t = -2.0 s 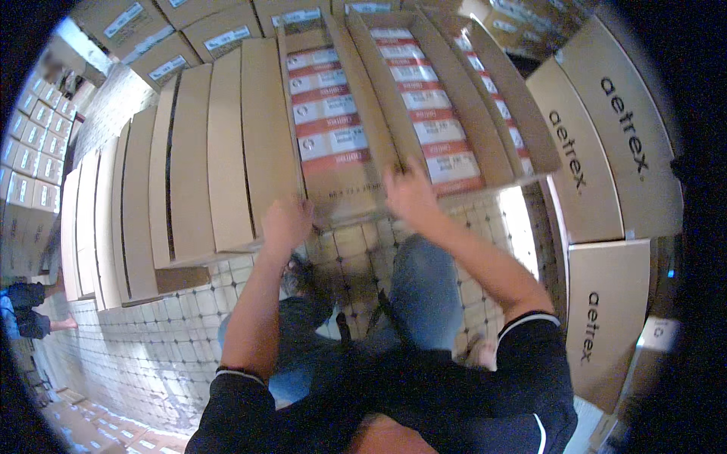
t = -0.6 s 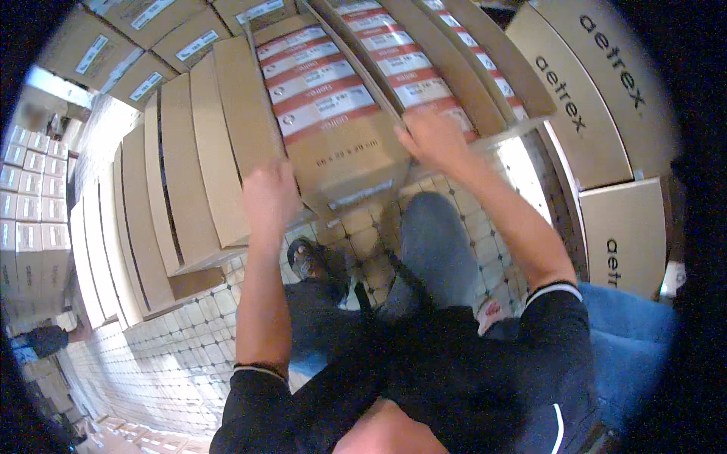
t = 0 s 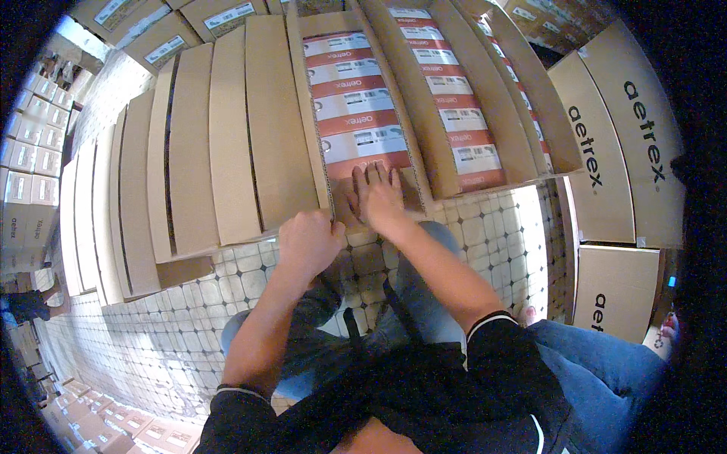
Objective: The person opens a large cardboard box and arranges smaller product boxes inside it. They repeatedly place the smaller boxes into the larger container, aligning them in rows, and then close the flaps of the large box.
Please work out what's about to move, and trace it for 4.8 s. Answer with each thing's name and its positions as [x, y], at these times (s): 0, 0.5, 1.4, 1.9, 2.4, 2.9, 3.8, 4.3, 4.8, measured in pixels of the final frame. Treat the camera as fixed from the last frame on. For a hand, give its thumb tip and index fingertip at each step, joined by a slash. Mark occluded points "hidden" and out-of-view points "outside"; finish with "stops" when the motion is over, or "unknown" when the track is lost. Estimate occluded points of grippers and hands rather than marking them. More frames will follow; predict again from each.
long cardboard carton of shoe boxes: [354, 113] [360, 136] [362, 135] [360, 128] [359, 124] [358, 117] [363, 109] [356, 108] [351, 99]
left hand: [336, 226]/[323, 229] [332, 227]/[319, 234] [324, 172]/[307, 158] [325, 150]/[309, 139] [321, 138]/[306, 128] [320, 138]/[302, 123] [334, 144]/[311, 126] [317, 147]/[302, 125] [313, 138]/[297, 122]
right hand: [352, 193]/[359, 171] [383, 274]/[393, 258] [429, 158]/[435, 149] [429, 160]/[435, 149] [431, 167]/[434, 154] [429, 149]/[436, 132] outside outside [326, 28]/[331, 28]

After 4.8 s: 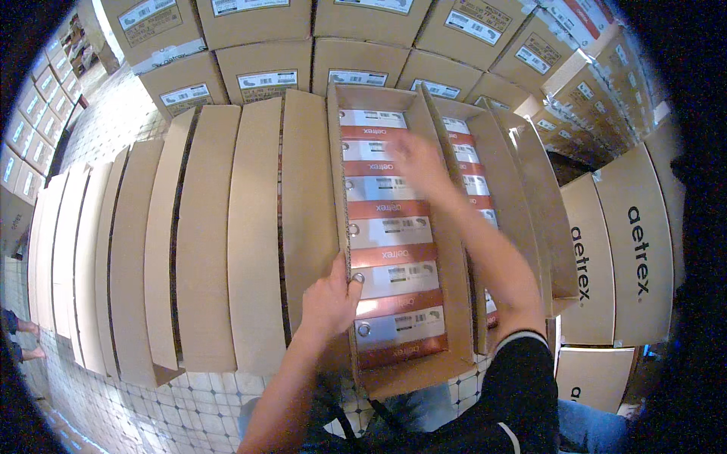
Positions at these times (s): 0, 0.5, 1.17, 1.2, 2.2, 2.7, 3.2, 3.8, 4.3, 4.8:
long cardboard carton of shoe boxes: [282, 227] [282, 227] [279, 228] [279, 228] [289, 245] [291, 253] [290, 252] [301, 243] [291, 269] [299, 265]
left hand: [355, 281]/[335, 252] [346, 286]/[328, 270] [290, 332]/[279, 315] [286, 336]/[276, 318] [235, 343]/[223, 313] [216, 339]/[209, 317] [219, 340]/[207, 310] [285, 376]/[245, 307] [236, 322]/[231, 304] [241, 319]/[239, 303]
right hand: [387, 147]/[388, 143] [446, 284]/[448, 269] [298, 373]/[306, 343] [294, 372]/[303, 340] [344, 336]/[361, 325] [368, 327]/[383, 317] [368, 325]/[386, 317] [281, 342]/[285, 323] [286, 402]/[300, 395] [337, 331]/[352, 307]

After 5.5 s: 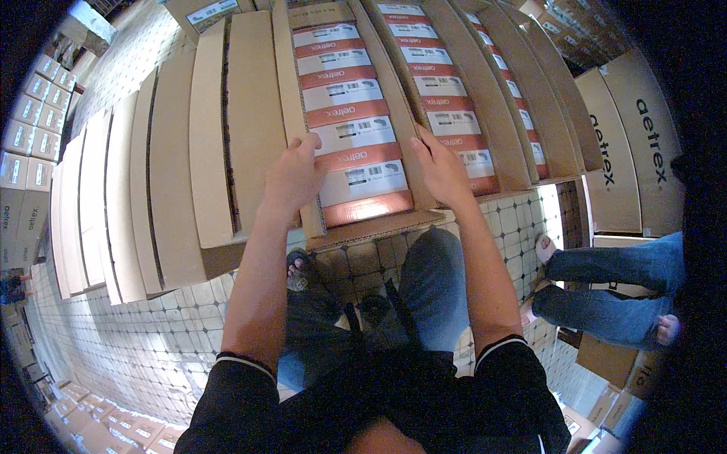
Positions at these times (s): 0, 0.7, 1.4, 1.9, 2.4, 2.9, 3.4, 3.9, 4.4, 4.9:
long cardboard carton of shoe boxes: [349, 119] [341, 109] [329, 92] [320, 88] [308, 79] [315, 76] [327, 86] [335, 96] [340, 102] [325, 95]
left hand: [319, 161]/[316, 147] [308, 169]/[303, 160] [306, 175]/[302, 164] [295, 191]/[300, 170] [300, 196]/[305, 178] [299, 191]/[303, 174] [299, 177]/[299, 164] [296, 177]/[284, 143] [243, 228]/[235, 206] [232, 207]/[228, 190]
right hand: [413, 140]/[419, 126] [416, 144]/[419, 130] [392, 83]/[402, 58] outside/[333, 5] outside outside [411, 144]/[403, 127] [409, 141]/[402, 120] [409, 142]/[399, 122] [424, 147]/[416, 125]

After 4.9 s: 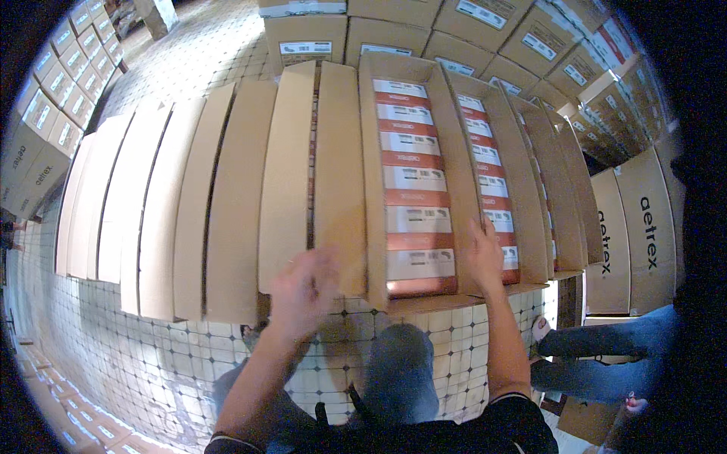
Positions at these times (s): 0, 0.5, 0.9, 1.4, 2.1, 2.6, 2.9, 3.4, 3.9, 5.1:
long cardboard carton of shoe boxes: [413, 184] [415, 182] [405, 207] stops
long cardboard carton of shoe boxes: [312, 176] [317, 177] [319, 173] [314, 181] [316, 189] [317, 192] [320, 209] [317, 213] [316, 224] [318, 222]
left hand: [326, 269]/[326, 253] [299, 259]/[297, 237] [304, 288]/[286, 244] [270, 272]/[262, 251] [224, 236]/[225, 236] [237, 256]/[228, 234] [276, 305]/[277, 272] [257, 266]/[257, 261] [256, 271]/[255, 265] [260, 264]/[264, 246]
right hand: [474, 242]/[470, 222] [478, 241]/[478, 226] [325, 299]/[337, 269] [358, 271]/[359, 252] [390, 230]/[413, 231] [388, 249]/[411, 247] [357, 320]/[362, 302] [298, 306]/[311, 295] [329, 284]/[343, 269] [376, 246]/[389, 221]

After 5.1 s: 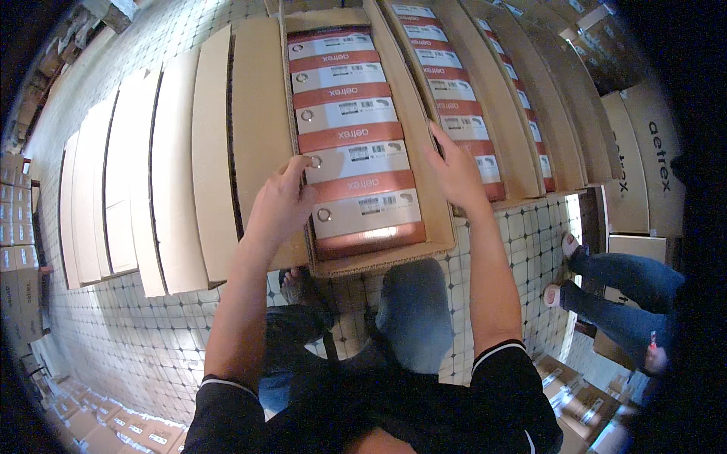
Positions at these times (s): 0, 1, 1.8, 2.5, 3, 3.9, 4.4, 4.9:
long cardboard carton of shoe boxes: [354, 138] [349, 119] [339, 105] [341, 113] stops
left hand: [307, 186]/[307, 167] [311, 176]/[311, 149] [306, 167]/[307, 138] [253, 266]/[244, 239] [247, 209]/[240, 186] [182, 228]/[183, 232] [143, 170]/[151, 182] [142, 174]/[152, 193]
right hand: [428, 148]/[432, 124] outside/[348, 21] [374, 77]/[374, 79] [285, 304]/[279, 289] [283, 270]/[273, 255] [293, 202]/[292, 189] [281, 120]/[271, 101] [276, 123]/[271, 102]

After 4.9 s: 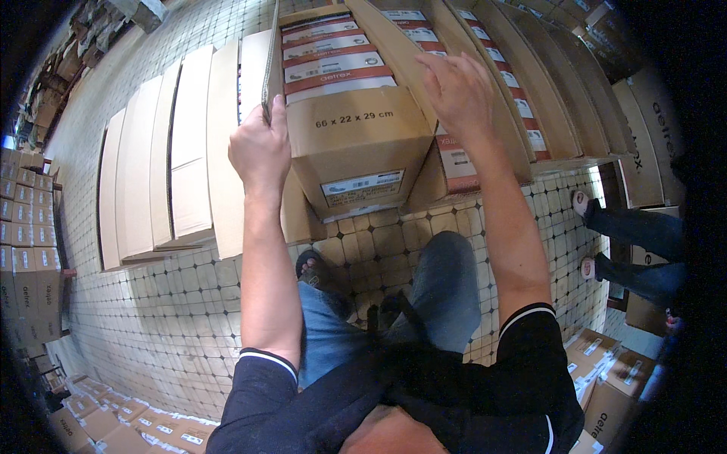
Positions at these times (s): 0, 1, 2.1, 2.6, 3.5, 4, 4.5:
long cardboard carton of shoe boxes: [344, 93] [344, 114] [345, 131] [347, 121] stops
left hand: [280, 97]/[275, 125] [317, 181]/[314, 155] [306, 174]/[306, 162] [306, 172]/[306, 163] [299, 176]/[301, 168] [302, 180]/[301, 172] [305, 185]/[300, 175]
right hand: [427, 71]/[419, 57] [348, 182]/[348, 153] [397, 123]/[405, 106] stops

